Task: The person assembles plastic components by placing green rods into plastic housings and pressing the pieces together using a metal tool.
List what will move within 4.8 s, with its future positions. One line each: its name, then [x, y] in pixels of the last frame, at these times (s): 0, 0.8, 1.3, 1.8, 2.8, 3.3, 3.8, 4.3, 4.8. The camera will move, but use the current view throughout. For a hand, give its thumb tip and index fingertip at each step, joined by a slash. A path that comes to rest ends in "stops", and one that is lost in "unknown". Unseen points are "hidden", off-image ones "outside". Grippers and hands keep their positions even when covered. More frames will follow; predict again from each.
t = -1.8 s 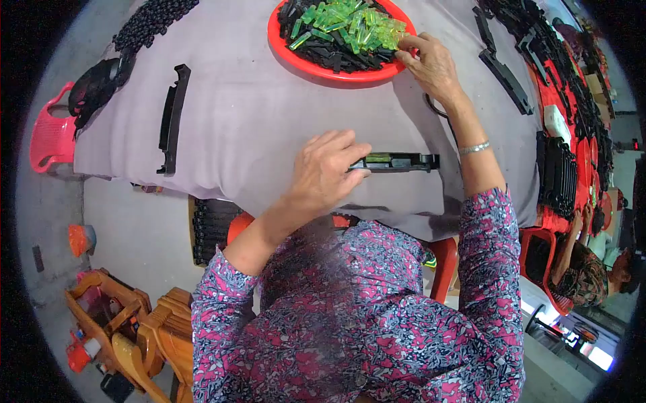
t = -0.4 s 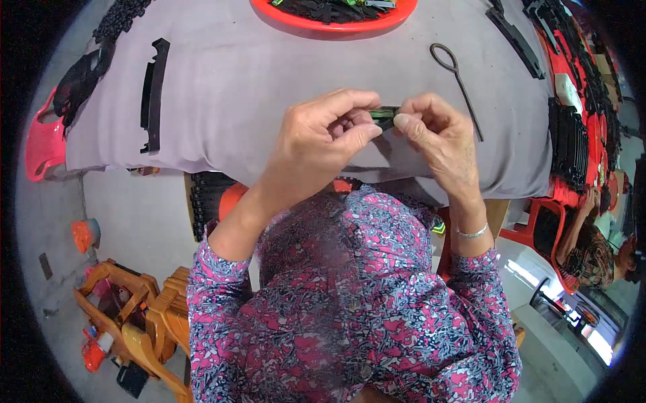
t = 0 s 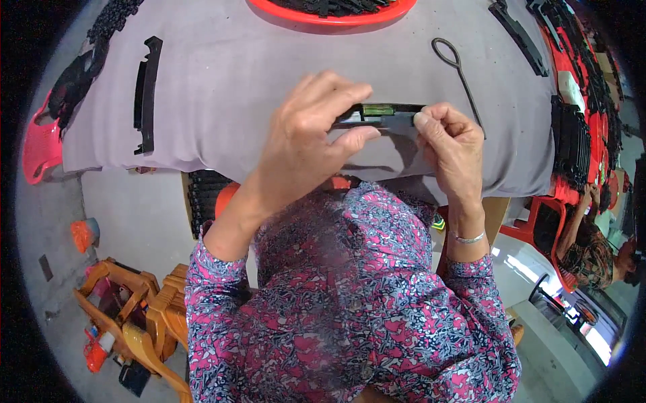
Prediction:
metal rod tool with loop handle: [463, 79] [463, 79] [463, 79] [463, 79] [463, 79] [463, 79] [456, 66] [505, 85] [472, 94]
small flat black plastic strip: [398, 121] [380, 114] [380, 111] [385, 112] hidden hidden hidden hidden hidden
left hand: [364, 128]/[370, 94] [365, 133]/[360, 104] [355, 133]/[366, 116] [349, 138]/[366, 120] [355, 136]/[370, 117] [370, 132]/[376, 117] [368, 137]/[383, 122] [375, 136]/[385, 119] [375, 137]/[393, 118]
right hand: [413, 119]/[411, 125] [397, 107]/[404, 122] [398, 107]/[407, 118] [404, 108]/[406, 113] [388, 131]/[391, 110] [442, 106]/[448, 87] [434, 54]/[452, 55] [522, 58]/[500, 67] [513, 66]/[482, 96]

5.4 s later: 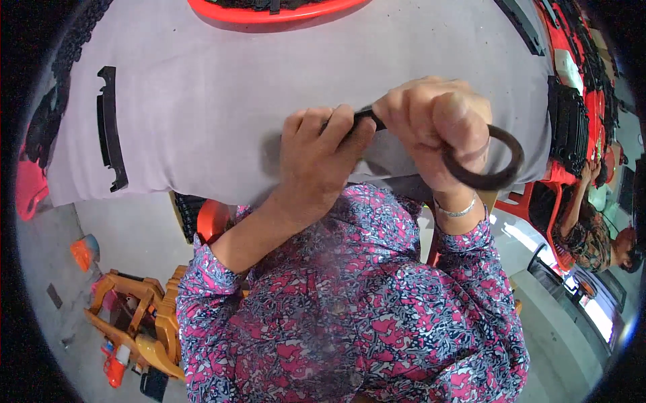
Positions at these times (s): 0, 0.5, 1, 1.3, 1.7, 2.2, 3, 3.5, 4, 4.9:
long black plastic housing: [358, 120] [355, 121] [356, 107] [366, 108] [350, 119] [349, 120] [346, 119] [355, 114] [361, 112] [331, 131]
metal rod tool with loop handle: [446, 141] [427, 143] [445, 128] [459, 124] [470, 117] [465, 109] [460, 104] [502, 101] [444, 109] [463, 154]
left hand: [358, 148]/[369, 125] [360, 149]/[373, 122] [353, 125]/[369, 108] [352, 131]/[365, 113] [348, 134]/[369, 115] [346, 136]/[365, 118] [340, 133]/[360, 115] [347, 125]/[351, 107] [338, 119]/[359, 93] [340, 138]/[338, 99]
right hand: [470, 108]/[444, 141] [410, 125]/[398, 132] [458, 84]/[435, 117] [463, 82]/[443, 117] [505, 90]/[470, 119] [507, 81]/[468, 111] [498, 75]/[463, 104] [518, 59]/[497, 96] [423, 108]/[418, 98] [466, 134]/[444, 154]

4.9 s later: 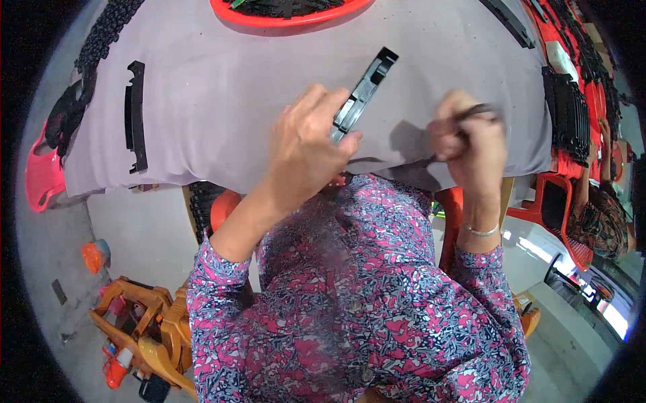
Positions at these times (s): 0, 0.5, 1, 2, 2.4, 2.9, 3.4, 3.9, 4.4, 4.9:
long black plastic housing: [341, 126] [357, 119] [352, 119] [357, 120] [358, 120] [357, 120] [361, 113] [344, 130] [343, 125] [351, 125]
metal rod tool with loop handle: [460, 126] [447, 78] [445, 86] [444, 93] [448, 94] [438, 93] [441, 79] [431, 115] [408, 128] [414, 121]
left hand: [350, 133]/[346, 95] [350, 138]/[353, 108] [350, 143]/[358, 125] [353, 150]/[360, 128] [355, 154]/[361, 130] [351, 153]/[360, 130] [351, 145]/[360, 115] [334, 156]/[332, 121] [338, 144]/[336, 116] [342, 142]/[341, 115]
right hand: [463, 115]/[446, 137] [495, 33]/[479, 81] [484, 37]/[470, 83] [488, 44]/[470, 87] [490, 45]/[475, 89] [473, 43]/[468, 85] [485, 39]/[477, 76] [406, 91]/[384, 106] [366, 133]/[359, 120] [378, 132]/[366, 111]

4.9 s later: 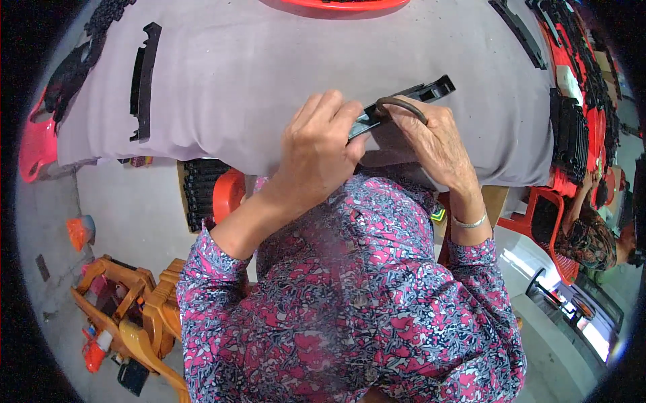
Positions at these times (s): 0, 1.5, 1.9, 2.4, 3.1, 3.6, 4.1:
long black plastic housing: [369, 118] [291, 86] [159, 68] [156, 72] [144, 82] stops
long black plastic housing: [517, 33] [517, 33] [517, 33] [517, 33] [517, 33] [509, 27] [469, 32]
metal rod tool with loop handle: [424, 123] [483, 102] [485, 93] [487, 96] [488, 105] stops
left hand: [356, 134]/[360, 107] [294, 109]/[279, 84] [166, 93]/[145, 87] [161, 103]/[129, 99] [235, 85]/[223, 59] [242, 86]/[232, 65] [259, 89]/[236, 52]
right hand: [394, 128]/[383, 107] [462, 94]/[459, 87] [481, 79]/[483, 85] [475, 79]/[485, 74] [520, 53]/[529, 46] [517, 56]/[525, 49] [478, 83]/[488, 73]

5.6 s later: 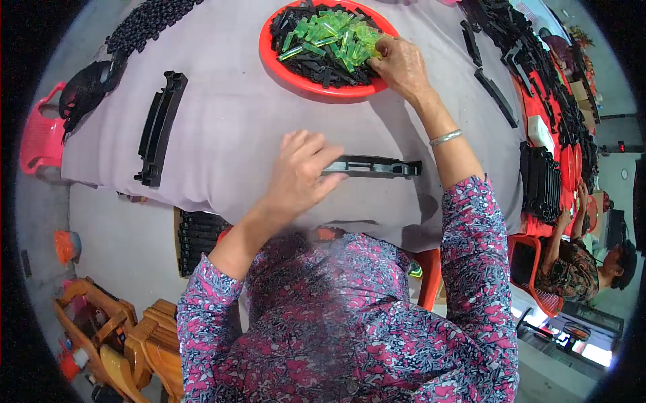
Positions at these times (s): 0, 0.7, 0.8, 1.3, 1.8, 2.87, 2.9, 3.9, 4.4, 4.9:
translucent green rod: hidden [390, 93] [390, 111] [378, 171] [364, 170] [420, 160] [416, 159] [402, 172] [358, 176] [353, 174]
left hand: [339, 175]/[337, 153] [341, 179]/[338, 156] [341, 178]/[338, 155] [340, 180]/[339, 160] [339, 184]/[339, 160] [329, 188]/[328, 161] [328, 189]/[326, 161] [339, 163]/[359, 149] [342, 189]/[345, 169] [349, 183]/[351, 167]
right hand: [372, 58]/[378, 48] [399, 99]/[391, 89] [399, 115]/[391, 104] [390, 173]/[389, 160] [378, 174]/[381, 162] [428, 166]/[427, 159] [426, 165]/[424, 157] [412, 178]/[414, 172] [372, 183]/[375, 177] [368, 177]/[372, 174]

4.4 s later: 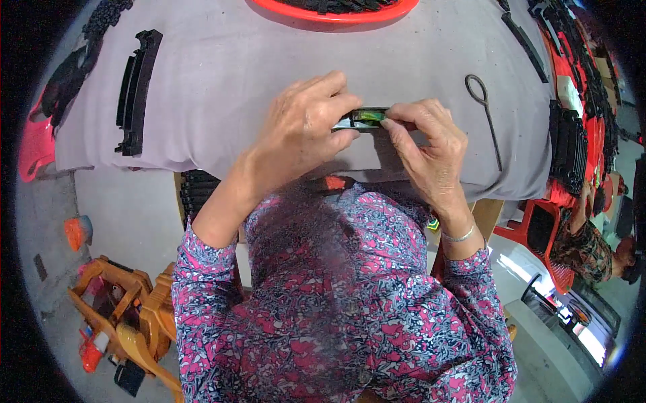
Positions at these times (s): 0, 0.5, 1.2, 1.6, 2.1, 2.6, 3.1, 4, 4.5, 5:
long black plastic housing: [361, 119] [365, 117] [370, 117] [364, 118] [362, 115] [362, 118] [361, 117] [334, 123] [327, 114] [327, 116]
left hand: [350, 133]/[353, 108] [358, 125]/[361, 106] [356, 110]/[356, 103] [355, 109]/[355, 102] [353, 129]/[355, 103] [351, 130]/[355, 103] [352, 127]/[362, 100] [328, 137]/[337, 108] [320, 128]/[328, 99] [323, 129]/[331, 99]
right hand: [388, 125]/[391, 118] [382, 118]/[387, 114] [397, 125]/[402, 114] [379, 135]/[377, 119] [377, 135]/[376, 119] [376, 134]/[375, 121] [368, 142]/[367, 124] [343, 149]/[343, 128] [328, 146]/[330, 124] [331, 146]/[332, 126]

